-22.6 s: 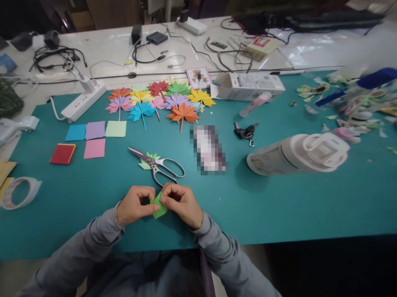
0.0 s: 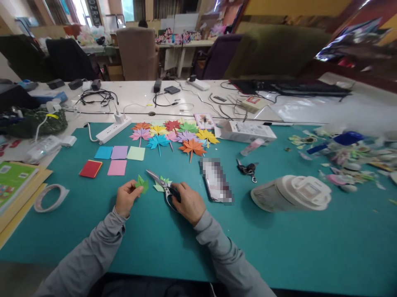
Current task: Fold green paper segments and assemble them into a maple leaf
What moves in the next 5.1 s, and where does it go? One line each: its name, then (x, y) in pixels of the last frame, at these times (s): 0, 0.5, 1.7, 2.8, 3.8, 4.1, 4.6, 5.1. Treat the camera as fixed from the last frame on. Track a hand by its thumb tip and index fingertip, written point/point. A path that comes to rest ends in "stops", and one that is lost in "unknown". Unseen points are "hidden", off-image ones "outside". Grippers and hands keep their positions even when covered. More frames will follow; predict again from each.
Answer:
green folded paper segment: (142, 185) (142, 185) (141, 180) (138, 180) (149, 188) stops
metal scissors: (166, 186) (174, 177) (177, 172) stops
green folded paper segment: hidden hidden (164, 185) (159, 186) (164, 185) (161, 187) (160, 187) (156, 186)
pale green folded paper segment: (159, 187) (159, 187) (154, 189) (149, 200) stops
left hand: (143, 186)/(138, 192) (143, 186)/(138, 191) (143, 183)/(141, 186) (140, 180)/(137, 184) (151, 189)/(146, 193) (150, 190)/(145, 194) (153, 192)/(147, 195) (153, 192)/(145, 190)
right hand: (174, 195)/(171, 185) (179, 187)/(176, 178) (161, 187)/(162, 184) (165, 183)/(166, 182) (166, 186)/(170, 183) (159, 191)/(162, 187) (157, 191)/(164, 193) (158, 190)/(164, 187)

